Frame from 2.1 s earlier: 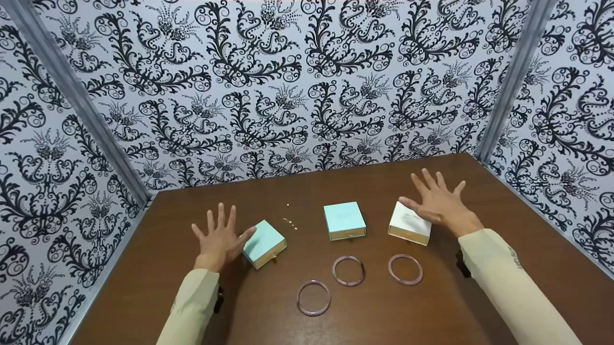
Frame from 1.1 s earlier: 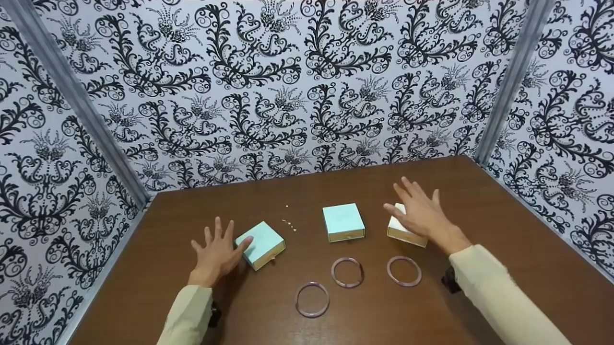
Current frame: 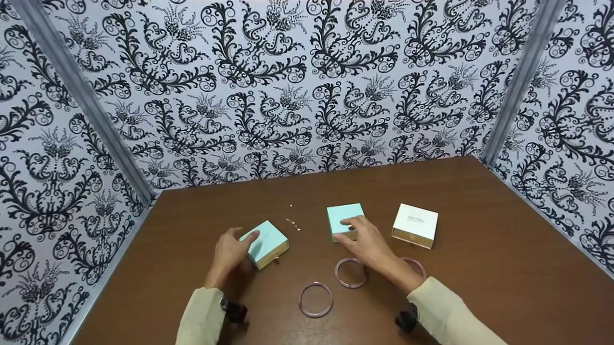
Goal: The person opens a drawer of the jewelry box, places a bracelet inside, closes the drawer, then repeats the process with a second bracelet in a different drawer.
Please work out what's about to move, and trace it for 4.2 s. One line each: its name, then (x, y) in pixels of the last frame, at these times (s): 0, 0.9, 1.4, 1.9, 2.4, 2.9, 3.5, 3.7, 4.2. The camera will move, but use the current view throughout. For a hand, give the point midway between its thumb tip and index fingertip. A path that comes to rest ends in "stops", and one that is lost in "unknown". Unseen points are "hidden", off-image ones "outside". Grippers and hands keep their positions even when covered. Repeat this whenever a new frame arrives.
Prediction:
right hand: (338, 232) (305, 244) (297, 250) (287, 254) (277, 261) stops

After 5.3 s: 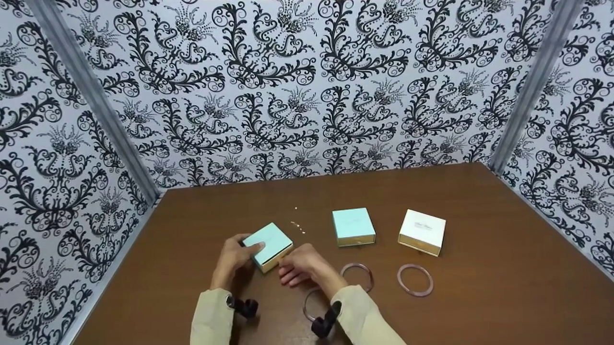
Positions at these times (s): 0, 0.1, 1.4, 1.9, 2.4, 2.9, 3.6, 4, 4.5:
gold drawer of mint jewelry box: (276, 258) (277, 259) (279, 260) (281, 262) (282, 263) stops
right hand: (281, 268) (281, 268) (290, 270) (295, 274) (296, 279) (297, 281) (304, 285) stops

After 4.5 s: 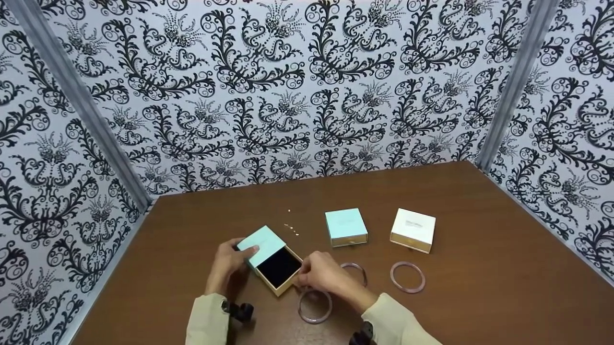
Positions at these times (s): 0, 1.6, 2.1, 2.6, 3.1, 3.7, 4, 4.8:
translucent purple bracelet: (315, 306) (312, 303) (309, 299) (299, 281) (292, 270) (284, 267) (282, 265) (278, 267)
right hand: (300, 285) (319, 294) (319, 289) (312, 273) (304, 264) (297, 261) (294, 261) (288, 260)

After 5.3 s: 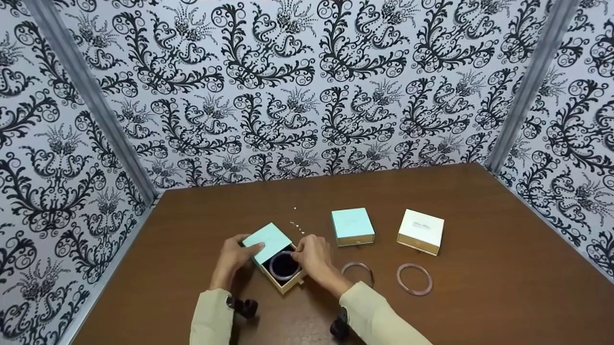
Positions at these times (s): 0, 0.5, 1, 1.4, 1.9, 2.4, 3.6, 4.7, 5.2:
right hand: (295, 258) (292, 259) (299, 269) (302, 280) (300, 288) (299, 289) (292, 280) (286, 271) (284, 270)

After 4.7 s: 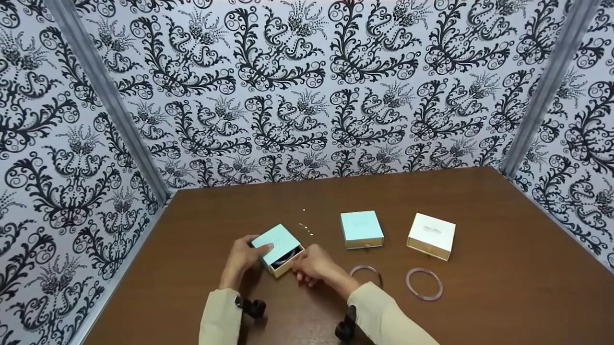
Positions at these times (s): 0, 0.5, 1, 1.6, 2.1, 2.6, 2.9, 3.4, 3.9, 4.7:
left hand: (267, 244) (267, 244) (267, 244) (267, 244) (268, 244) (267, 244) (267, 244) (266, 242) (270, 242) (298, 228)
right hand: (294, 273) (292, 271) (291, 269) (289, 267) (288, 266) (288, 267) (289, 267) (289, 267) (302, 267) (339, 250)

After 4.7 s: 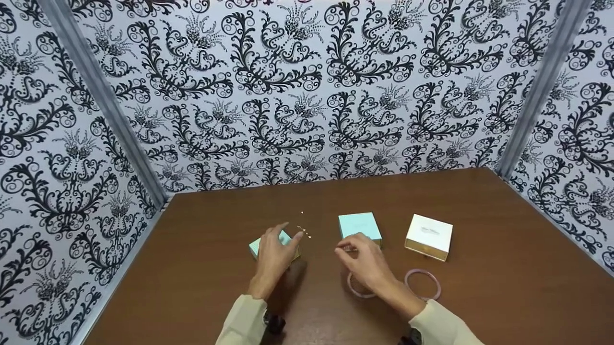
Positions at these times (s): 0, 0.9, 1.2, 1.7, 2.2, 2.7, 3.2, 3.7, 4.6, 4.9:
left hand: (297, 230) (324, 220) (330, 223) (340, 226) (346, 230) stops
right hand: (337, 252) (369, 239) (371, 241) (367, 247) (364, 249) (364, 253) stops

